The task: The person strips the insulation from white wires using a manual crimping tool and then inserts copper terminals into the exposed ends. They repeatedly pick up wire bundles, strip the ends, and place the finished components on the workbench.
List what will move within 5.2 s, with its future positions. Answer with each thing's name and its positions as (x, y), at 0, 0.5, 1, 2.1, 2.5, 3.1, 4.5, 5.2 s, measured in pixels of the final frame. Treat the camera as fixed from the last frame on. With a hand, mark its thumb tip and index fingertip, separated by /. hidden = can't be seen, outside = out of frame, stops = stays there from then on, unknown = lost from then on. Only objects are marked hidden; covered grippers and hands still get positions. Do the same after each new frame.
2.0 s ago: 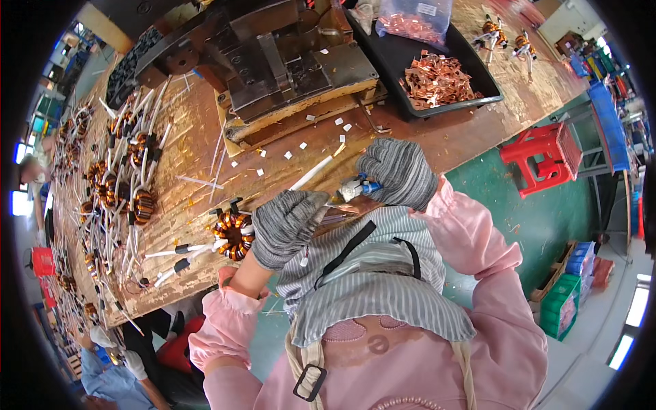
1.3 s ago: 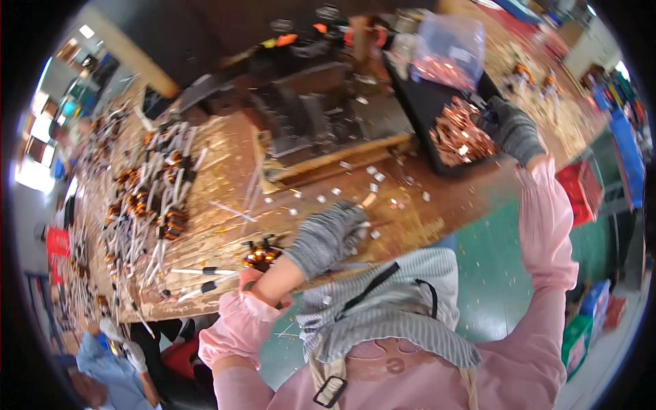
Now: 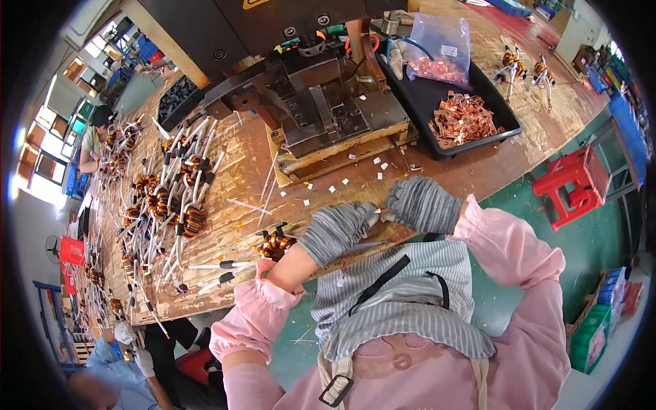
copper coil with white leads: (275, 246) (268, 240) (271, 237) (269, 235) (269, 234) (267, 235) (260, 235) (253, 230)
copper ring terminal: hidden hidden (373, 219) (404, 194) (383, 199) (368, 204) (345, 174) (355, 173)
left hand: (370, 225)/(368, 215) (365, 224)/(363, 213) (363, 226)/(366, 216) (351, 211)/(351, 196) (353, 212)/(352, 197) (347, 217)/(345, 202) (305, 204)/(312, 192) (312, 204)/(312, 181)
right hand: (395, 216)/(395, 207) (371, 223)/(370, 201) (385, 222)/(383, 217) (406, 203)/(404, 192) (383, 208)/(378, 198) (377, 204)/(370, 197) (357, 170)/(349, 166) (365, 166)/(360, 162)

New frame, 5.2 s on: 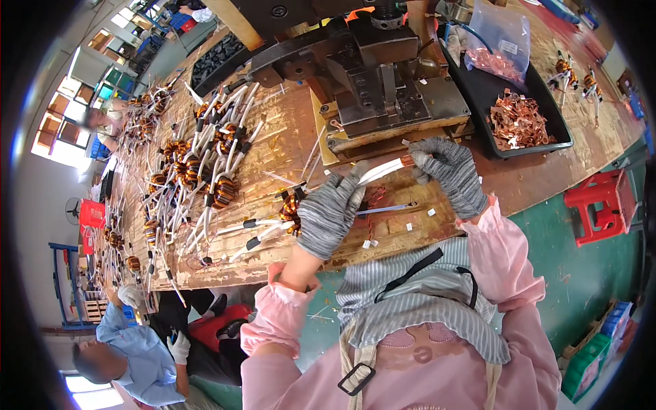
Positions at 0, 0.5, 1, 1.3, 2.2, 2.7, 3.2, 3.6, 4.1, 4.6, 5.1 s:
copper coil with white leads: (292, 210) (288, 212) (268, 189) (275, 180) (256, 173) (252, 179) (248, 185) (250, 181) (244, 181) (242, 182) (269, 204)
copper ring terminal: (408, 161) (404, 167) (402, 151) (407, 150) (408, 143) (399, 128) (387, 110) (383, 99) (374, 99) (376, 96) (405, 149)
left hand: (357, 188)/(360, 163) (364, 196)/(370, 171) (350, 172)/(356, 149) (350, 168)/(356, 144) (351, 163)/(344, 141) (333, 150)/(324, 131) (332, 130)/(320, 111) (317, 122)/(315, 107) (318, 120)/(311, 105) (319, 120)/(317, 103) (345, 171)/(329, 148)
right hand: (419, 156)/(413, 150) (415, 166)/(407, 159) (421, 146)/(409, 134) (423, 143)/(411, 131) (429, 137)/(418, 128) (418, 122)/(408, 111) (407, 98)/(400, 94) (398, 87)/(391, 84) (413, 85)/(410, 83) (491, 98)/(482, 93) (468, 147)/(452, 140)

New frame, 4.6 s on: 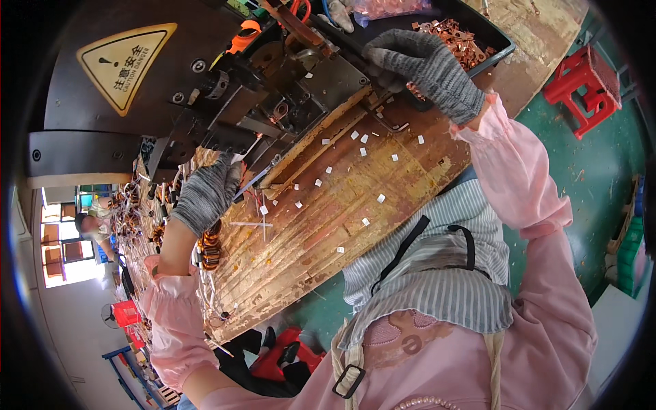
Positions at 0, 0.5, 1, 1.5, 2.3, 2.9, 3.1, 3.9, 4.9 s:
copper coil with white leads: (210, 249) (235, 260) (264, 271) (276, 252) (303, 268) (561, 157) (571, 64) outside outside
copper coil with white leads: (208, 256) (208, 256) (208, 256) (208, 256) (208, 256) (208, 256) (208, 256) (208, 256) (220, 271)
copper ring terminal: (278, 114) (320, 156) hidden hidden hidden hidden hidden hidden hidden
left hand: (237, 169)/(231, 152) (273, 208)/(254, 192) (353, 247)/(346, 235) (293, 256)/(271, 235) (320, 292)/(299, 256) (360, 264)/(359, 253) (320, 252)/(317, 248) (308, 252)/(299, 250) (233, 278)/(209, 271)
right hand: (375, 55)/(367, 53) (363, 133)/(351, 128) (402, 225)/(402, 223) (361, 209)/(367, 182) (343, 246)/(335, 232) (542, 176)/(542, 162) (561, 86)/(559, 92) (526, 12)/(524, 3) (440, 184)/(435, 176)

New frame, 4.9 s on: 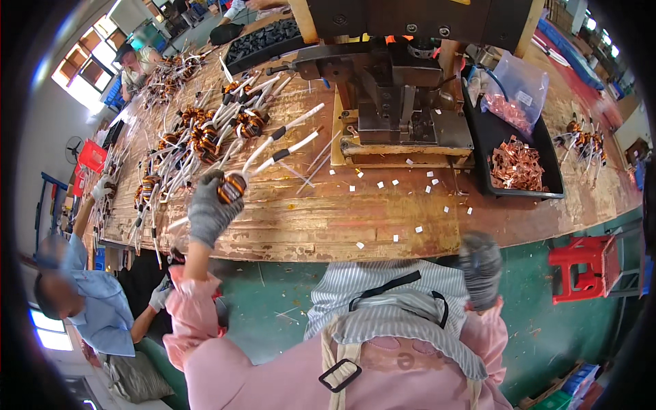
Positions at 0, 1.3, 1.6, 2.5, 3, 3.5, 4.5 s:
copper coil with white leads: (232, 188) (364, 225) (301, 222) (293, 253) (277, 243) (316, 263) (311, 221)
left hand: (237, 202)/(220, 179) (342, 279)/(340, 229) (302, 235)/(318, 205) (299, 246)/(279, 195) (278, 238)/(284, 214) (308, 264)/(339, 250) (330, 239)/(351, 208)
right hand: (465, 248)/(467, 241) (396, 254)/(396, 224) (351, 260)/(345, 224) (385, 202)/(398, 161) (480, 250)/(483, 228) (399, 280)/(383, 270) (375, 230)/(387, 226)

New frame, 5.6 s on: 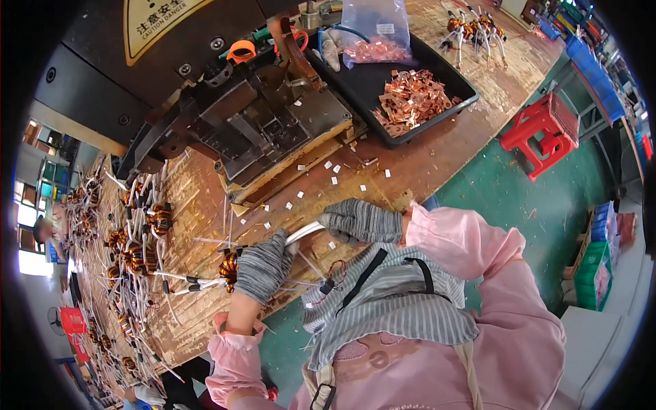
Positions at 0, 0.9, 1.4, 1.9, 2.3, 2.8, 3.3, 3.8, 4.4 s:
copper coil with white leads: (233, 269) (234, 271) (235, 273) (236, 275) (233, 275) (226, 270) (211, 269) (215, 262) (220, 253)
copper ring terminal: hidden (379, 88) (337, 197) (333, 208) (328, 214) (320, 210) (311, 199) (287, 187) (317, 201)
left hand: (293, 247)/(283, 235) (313, 222)/(312, 204) (312, 225)/(310, 210) (316, 227)/(312, 212) (306, 235)/(301, 220) (280, 242)/(273, 241) (274, 234)/(268, 219) (246, 218)/(233, 198) (286, 225)/(274, 216)
right hand: (324, 230)/(319, 229) (386, 80)/(389, 73) (348, 192)/(342, 186) (339, 202)/(332, 202) (331, 210)/(329, 207) (327, 205)/(323, 200) (321, 190)/(313, 182) (302, 174)/(292, 164) (325, 196)/(322, 193)

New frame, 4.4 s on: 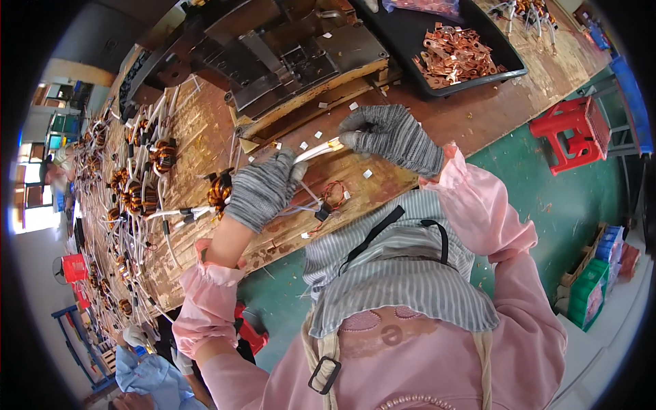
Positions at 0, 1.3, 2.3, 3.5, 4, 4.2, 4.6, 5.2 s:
copper coil with white leads: (221, 193) (208, 212) (155, 195) (153, 166) (151, 161) stops
copper ring terminal: (336, 143) (369, 138) (325, 107) (291, 72) (283, 71) (282, 65) (281, 67) (277, 70)
left hand: (299, 166)/(286, 156) (225, 220)/(215, 183) (177, 205)/(165, 159) (169, 182)/(167, 137) (163, 179)/(162, 134) stops
right hand: (346, 139)/(343, 136) (384, 135)/(377, 128) (346, 101)/(335, 89) (310, 60)/(302, 54) (301, 55)/(292, 52) (297, 53)/(289, 52) (294, 53)/(291, 51) (301, 48)/(302, 43)

